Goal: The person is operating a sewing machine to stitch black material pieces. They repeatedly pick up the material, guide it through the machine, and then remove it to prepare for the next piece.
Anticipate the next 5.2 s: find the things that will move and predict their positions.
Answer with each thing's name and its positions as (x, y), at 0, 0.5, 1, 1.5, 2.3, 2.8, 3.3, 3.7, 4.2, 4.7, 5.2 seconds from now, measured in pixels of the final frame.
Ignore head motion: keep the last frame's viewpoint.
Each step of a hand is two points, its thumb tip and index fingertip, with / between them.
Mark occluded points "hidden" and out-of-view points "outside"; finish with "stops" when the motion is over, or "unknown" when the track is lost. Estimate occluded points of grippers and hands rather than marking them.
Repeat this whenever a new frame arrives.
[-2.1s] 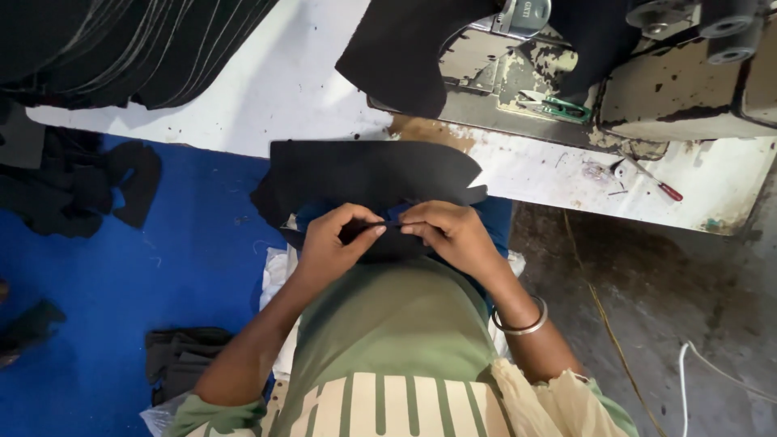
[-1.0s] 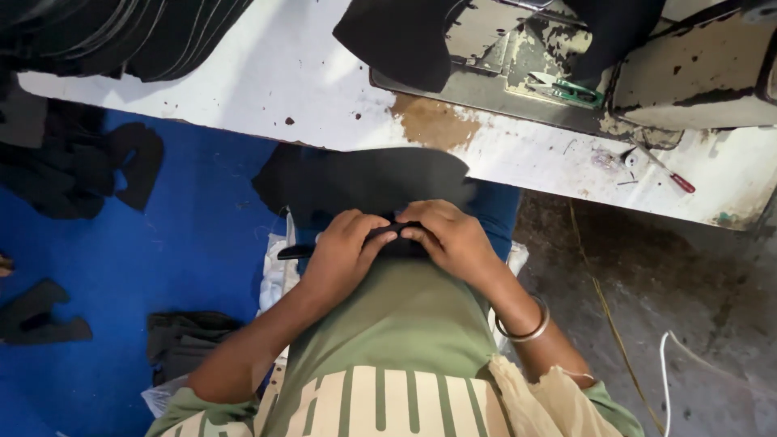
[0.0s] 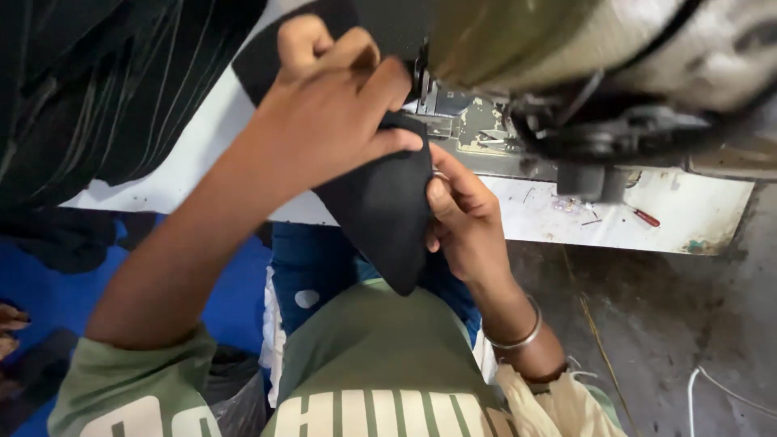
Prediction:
black fabric shoe upper: (370, 188) (360, 116) (368, 113) (366, 115) (373, 125) (367, 116) (373, 111) (378, 111) (387, 102) (419, 144) (419, 144)
left hand: (409, 142)/(388, 94) (402, 66)/(375, 1) unknown
right hand: (431, 187)/(424, 151) (420, 122)/(407, 100) (430, 104)/(453, 134) (417, 210)/(441, 159) (465, 199)/(450, 148) (446, 242)/(430, 158) (448, 175)/(405, 156) (455, 148)/(405, 131) (411, 195)/(414, 107) (454, 189)/(448, 181) (464, 144)/(439, 140)

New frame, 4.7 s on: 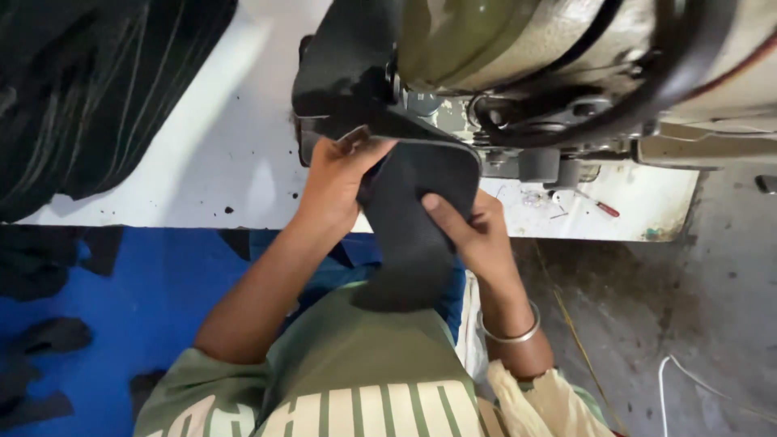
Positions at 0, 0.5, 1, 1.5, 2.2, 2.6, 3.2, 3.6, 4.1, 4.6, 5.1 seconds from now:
black fabric shoe upper: (395, 164) (396, 164) (379, 141) (390, 159) (343, 139) (364, 91) (345, 126) (323, 115) (324, 77) stops
left hand: (389, 143)/(388, 132) (387, 161)/(384, 179) (314, 60)/(348, 74) (379, 38)/(388, 0) (363, 12)/(356, 15) (365, 102)/(327, 43) (375, 74)/(364, 26) (371, 43)/(353, 2) (131, 220)/(114, 222) unknown
right hand: (430, 203)/(424, 196) (438, 160)/(414, 156) (360, 167)/(346, 153) (413, 131)/(373, 133) (400, 131)/(400, 155) (397, 142)/(390, 144) (401, 139)/(395, 132) (690, 185)/(745, 199) (533, 183)/(542, 186) (342, 241)/(342, 219) (390, 190)/(411, 159)

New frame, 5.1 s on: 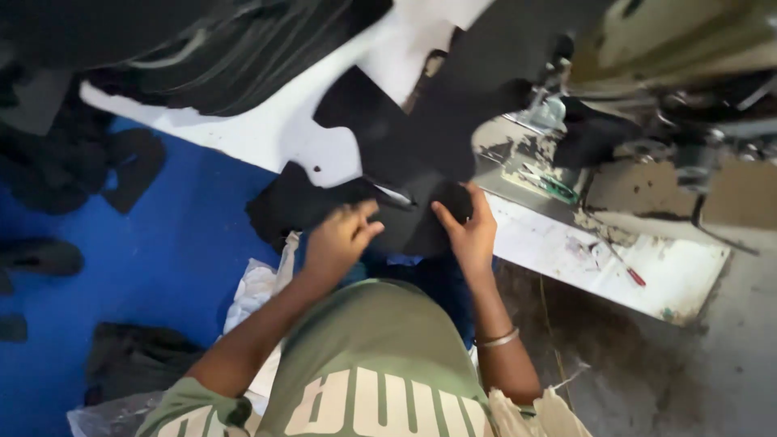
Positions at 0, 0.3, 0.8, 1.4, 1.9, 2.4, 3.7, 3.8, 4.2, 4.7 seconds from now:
black fabric shoe upper: (376, 194) (388, 191) (377, 218) (376, 230) (381, 234) (397, 250) (436, 150) (435, 148) (439, 132) (440, 118)
left hand: (382, 237)/(379, 210) (374, 222)/(373, 199) (379, 250)/(374, 241) (377, 260)/(368, 251) (385, 271)/(380, 261) (393, 275)/(386, 264) (484, 112)/(489, 53) (484, 97)/(483, 43) (476, 75)/(463, 34) (438, 165)/(446, 137)
right hand: (434, 205)/(460, 183) (422, 219)/(434, 196) (401, 254)/(410, 245) (400, 250)/(403, 249) (410, 257)/(420, 247) (406, 277)/(410, 267) (481, 156)/(464, 137) (478, 153)/(471, 141) (481, 141)/(495, 169) (448, 213)/(485, 179)

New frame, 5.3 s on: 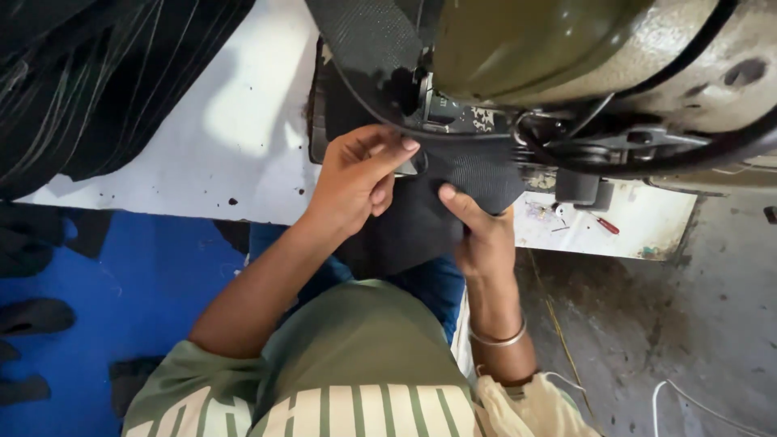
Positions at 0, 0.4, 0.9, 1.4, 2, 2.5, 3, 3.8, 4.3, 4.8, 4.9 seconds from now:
black fabric shoe upper: (413, 152) (375, 121) (381, 119) (386, 112) (398, 122) (421, 154) (422, 152) (420, 139) (429, 133) (385, 128) (388, 121)
left hand: (404, 147)/(403, 146) (356, 125)/(392, 121) (398, 159)/(394, 137) (395, 123)/(373, 77) (416, 44)/(396, 46) (406, 140)/(406, 137) (408, 154)/(402, 174) (403, 69)/(377, 34) (426, 4)/outside outside outside
right hand: (447, 191)/(454, 162) (455, 220)/(431, 174) (427, 209)/(411, 172) (448, 179)/(402, 151) (442, 179)/(414, 119) (436, 204)/(430, 200) (477, 170)/(446, 160) (383, 173)/(380, 146) (443, 131)/(409, 127) (423, 126)/(421, 149) (433, 125)/(418, 139)

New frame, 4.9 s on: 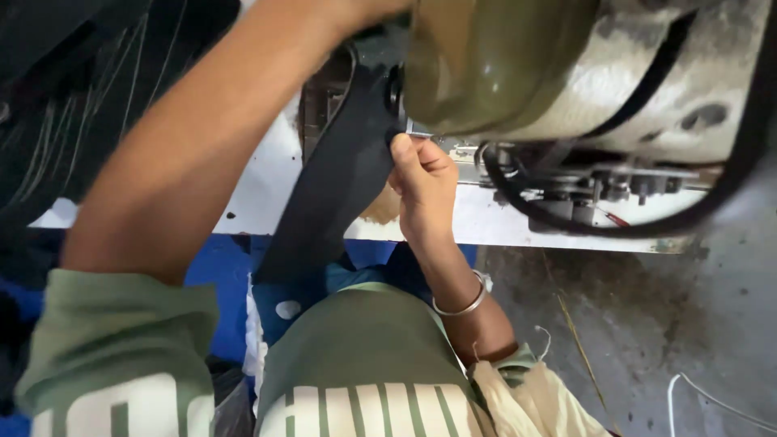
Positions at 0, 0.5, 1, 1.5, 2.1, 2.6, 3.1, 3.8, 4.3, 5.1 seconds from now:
black fabric shoe upper: (340, 152) (339, 156) (330, 157) (319, 124) (304, 115) stops
black fabric shoe upper: hidden hidden hidden hidden hidden hidden hidden (315, 217) (320, 245) (339, 271)
left hand: (323, 10)/outside (339, 139)/(307, 76) (347, 106)/(344, 50) (342, 53)/(328, 34) (267, 234)/(267, 218) outside unknown
right hand: (402, 142)/(390, 155) (393, 164)/(381, 150) (406, 151)/(400, 151) (658, 208)/(714, 214) (478, 69)/(483, 57) (489, 153)/(486, 159) (374, 232)/(371, 221) (390, 227)/(399, 207) (372, 264)/(364, 256) (363, 269)/(378, 269)

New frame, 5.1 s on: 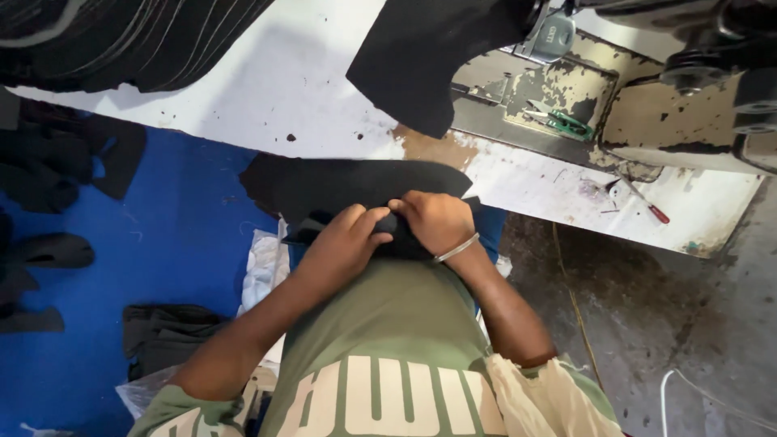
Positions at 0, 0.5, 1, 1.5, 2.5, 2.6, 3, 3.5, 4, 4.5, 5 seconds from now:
black fabric shoe upper: (370, 200) (373, 198) (412, 218) (430, 137) (423, 60) (435, 48) (427, 40) (465, 85) (442, 55) (437, 49) (442, 47)
left hand: (387, 241)/(384, 214) (389, 233)/(383, 220) (410, 216)/(403, 206) (492, 90)/(486, 28) outside unknown
right hand: (394, 204)/(408, 209) (401, 229)/(399, 215) (431, 224)/(433, 212) (487, 139)/(481, 103) (491, 58)/(505, 88) (486, 86)/(508, 88) (457, 173)/(472, 131) (480, 155)/(482, 137) (500, 175)/(502, 109) (510, 171)/(490, 98) (499, 133)/(445, 101)

